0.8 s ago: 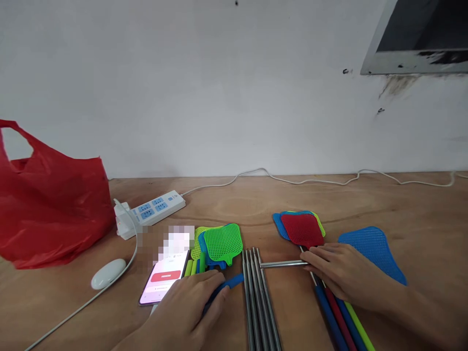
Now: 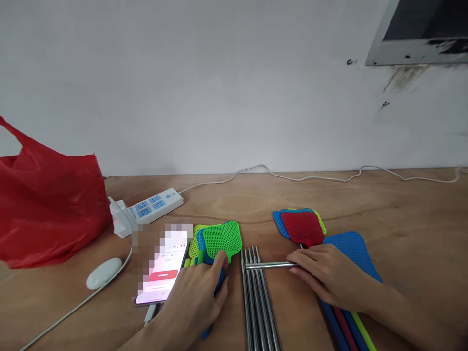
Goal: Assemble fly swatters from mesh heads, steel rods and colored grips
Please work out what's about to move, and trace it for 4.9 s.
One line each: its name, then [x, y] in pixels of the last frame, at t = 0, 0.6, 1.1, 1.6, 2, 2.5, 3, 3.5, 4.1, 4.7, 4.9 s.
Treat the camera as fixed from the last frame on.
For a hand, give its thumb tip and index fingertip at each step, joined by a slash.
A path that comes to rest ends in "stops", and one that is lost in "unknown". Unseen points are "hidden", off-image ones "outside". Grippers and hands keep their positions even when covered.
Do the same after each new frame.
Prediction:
steel rod: [282, 264] [280, 273] [279, 281] [274, 289] [261, 275] [262, 289] [263, 291] [268, 293] [268, 274] stops
blue mesh swatter head: [352, 254] [351, 259] [349, 262] [349, 261] [318, 263] [310, 256] [318, 260] [321, 258] [331, 241] [343, 243] [339, 242]
left hand: [219, 276]/[222, 267] [221, 260]/[219, 260] [221, 259]/[219, 258] [246, 297]/[242, 310] [228, 275]/[228, 295] [245, 303]/[233, 317] [246, 304]/[234, 325] [247, 303]/[234, 325] [235, 291]/[222, 315] [233, 295]/[222, 312] [232, 293]/[221, 313]
right hand: [294, 267]/[288, 268] [294, 276]/[286, 274] [292, 283]/[283, 278] [289, 284]/[277, 275] [297, 265]/[292, 257] [289, 275]/[285, 276] [299, 269]/[289, 271] [307, 268]/[296, 273] [317, 244]/[311, 255] [313, 248]/[301, 257] [318, 249]/[303, 241]

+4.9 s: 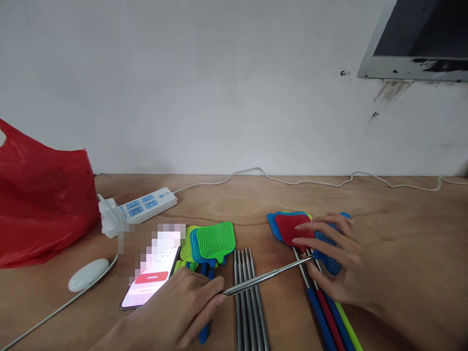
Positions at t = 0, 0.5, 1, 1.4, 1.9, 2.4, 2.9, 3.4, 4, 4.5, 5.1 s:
steel rod: [263, 277] [257, 264] [251, 294] [249, 299] [246, 302] [248, 297] [231, 290] [232, 290] [227, 295] [244, 307] [251, 288]
blue mesh swatter head: [331, 245] [323, 227] [304, 252] [288, 266] [283, 273] [283, 267] [303, 238] [245, 222] [229, 241] stops
bunch of steel rods: [249, 301] [249, 301] [249, 301] [249, 301] [249, 301] [249, 301] [249, 301] [249, 301] [249, 301] [249, 301] [255, 320]
left hand: [223, 296]/[210, 318] [223, 286]/[212, 309] [232, 313]/[225, 329] [253, 310]/[242, 338] [254, 303]/[235, 333] [255, 298]/[246, 329] [237, 293]/[228, 328] [228, 296]/[230, 317] [233, 296]/[226, 320] [264, 268]/[250, 245] [234, 284]/[225, 300]
right hand: [310, 252]/[295, 244] [319, 213]/[316, 225] [301, 238]/[297, 244] [286, 254]/[275, 250] [283, 266]/[276, 272] [283, 259]/[281, 264] [305, 230]/[305, 238] [254, 230]/[255, 226] [245, 221]/[242, 225] [285, 223]/[276, 232] [274, 272]/[280, 277]

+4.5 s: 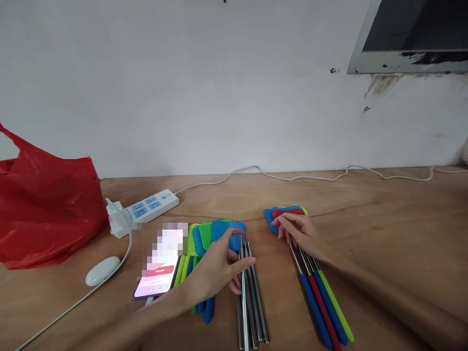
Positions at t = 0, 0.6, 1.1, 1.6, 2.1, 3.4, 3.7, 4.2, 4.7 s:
steel rod: [244, 292] [250, 276] [252, 283] [253, 284] [262, 286] hidden hidden hidden hidden
bunch of steel rods: [253, 296] [249, 299] [247, 296] [248, 294] [252, 292] [257, 292] [257, 291] [257, 287] [257, 281]
left hand: [260, 258]/[248, 238] [234, 274]/[226, 288] [235, 294]/[238, 302] [241, 306]/[252, 295] [238, 303]/[251, 291] outside/[239, 306] outside/[240, 313] [257, 348]/[244, 307] [257, 339]/[244, 303]
right hand: [279, 217]/[272, 226] [270, 262]/[276, 266] [272, 263]/[262, 259] [269, 268]/[251, 258] [272, 267]/[249, 260] outside/[289, 311] [276, 345]/[280, 306] [273, 336]/[277, 300] [274, 327]/[276, 295]

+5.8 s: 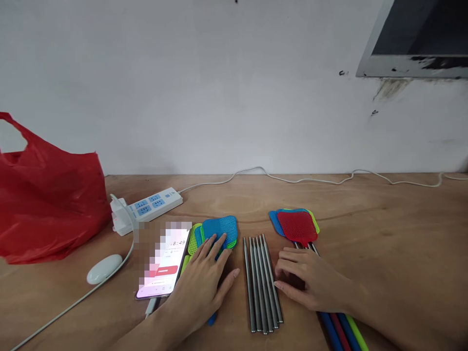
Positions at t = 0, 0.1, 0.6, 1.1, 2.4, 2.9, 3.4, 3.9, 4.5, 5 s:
red mesh swatter head: [297, 226] [297, 226] [297, 226] [291, 226] [290, 218] [302, 208] [319, 224] [307, 224] [297, 230] [322, 244]
red grip: [339, 331] [339, 331] [339, 331] [339, 331] [355, 314] [286, 297] [244, 293] [239, 283] [245, 282] [239, 284]
steel rod: hidden hidden hidden hidden [316, 259] [292, 244] [277, 257] [271, 252] [274, 265] [269, 282]
left hand: [238, 273]/[233, 250] [239, 272]/[234, 251] [242, 283]/[248, 283] [242, 283]/[248, 285] [244, 287]/[252, 287] [245, 285]/[252, 293] [252, 296]/[246, 303] [244, 283]/[243, 292] [243, 290]/[240, 299] [255, 289]/[249, 299]
right hand: [276, 283]/[283, 285] [277, 279]/[284, 283] [299, 244]/[301, 245] [304, 247]/[304, 244] [298, 239]/[306, 250] [295, 226]/[291, 235] [289, 247]/[281, 252] [285, 266]/[291, 276] [283, 265]/[283, 259] [276, 278]/[287, 281]

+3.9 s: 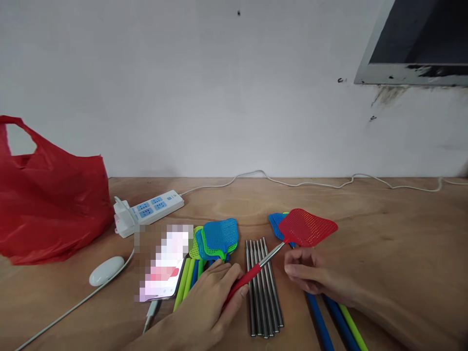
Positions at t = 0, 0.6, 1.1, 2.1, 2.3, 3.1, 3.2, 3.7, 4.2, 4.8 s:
red mesh swatter head: [307, 227] [297, 233] [321, 247] [325, 246] [317, 254] [323, 225] [335, 237] [328, 222] [349, 208] [324, 207]
red grip: [241, 284] [246, 285] [240, 286] [228, 287] [234, 289] [244, 274] [253, 280] [260, 288] [229, 286] [207, 265]
steel rod: [271, 254] [274, 268] [269, 284] [262, 272] [260, 278] [273, 253] [282, 263] [286, 259] [296, 251] [285, 273]
left hand: [245, 285]/[244, 295] [244, 292]/[241, 301] [256, 292]/[250, 301] [235, 292]/[222, 307] [242, 293]/[230, 306] [246, 279]/[245, 292] [253, 283]/[253, 297] [270, 278]/[244, 312] [242, 275]/[219, 311] [206, 261]/[205, 255]
right hand: [285, 268]/[291, 279] [284, 268]/[283, 262] [276, 280]/[288, 284] [312, 227]/[307, 231] [307, 236]/[304, 237] [306, 250]/[288, 245] [285, 260]/[274, 253] [289, 249]/[286, 256] [315, 229]/[311, 234] [294, 240]/[292, 247]

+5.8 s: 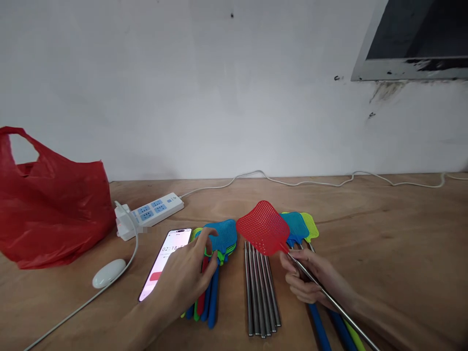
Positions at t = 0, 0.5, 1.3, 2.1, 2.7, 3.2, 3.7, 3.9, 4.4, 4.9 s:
red mesh swatter head: [263, 228] [246, 255] [250, 243] [240, 265] [239, 278] [250, 251] [220, 235] [217, 236] [221, 236] [220, 234]
steel rod: [331, 299] [331, 310] [329, 307] [283, 286] [331, 297] [328, 293] [330, 290] [327, 290] [327, 290] [309, 285]
left hand: [214, 251]/[218, 236] [215, 251]/[236, 239] [224, 252]/[217, 225] [237, 251]/[231, 269] [237, 254]/[225, 275] [232, 248]/[235, 241] [213, 234]/[215, 232] [205, 233]/[211, 229] [216, 244]/[220, 236] [228, 267]/[236, 264]
right hand: [287, 252]/[296, 273] [284, 271]/[300, 296] [280, 262]/[298, 287] [272, 285]/[305, 303] [283, 249]/[279, 274] [284, 250]/[265, 263] [289, 239]/[276, 253] [287, 242]/[277, 259] [287, 240]/[288, 269] [296, 229]/[292, 248]

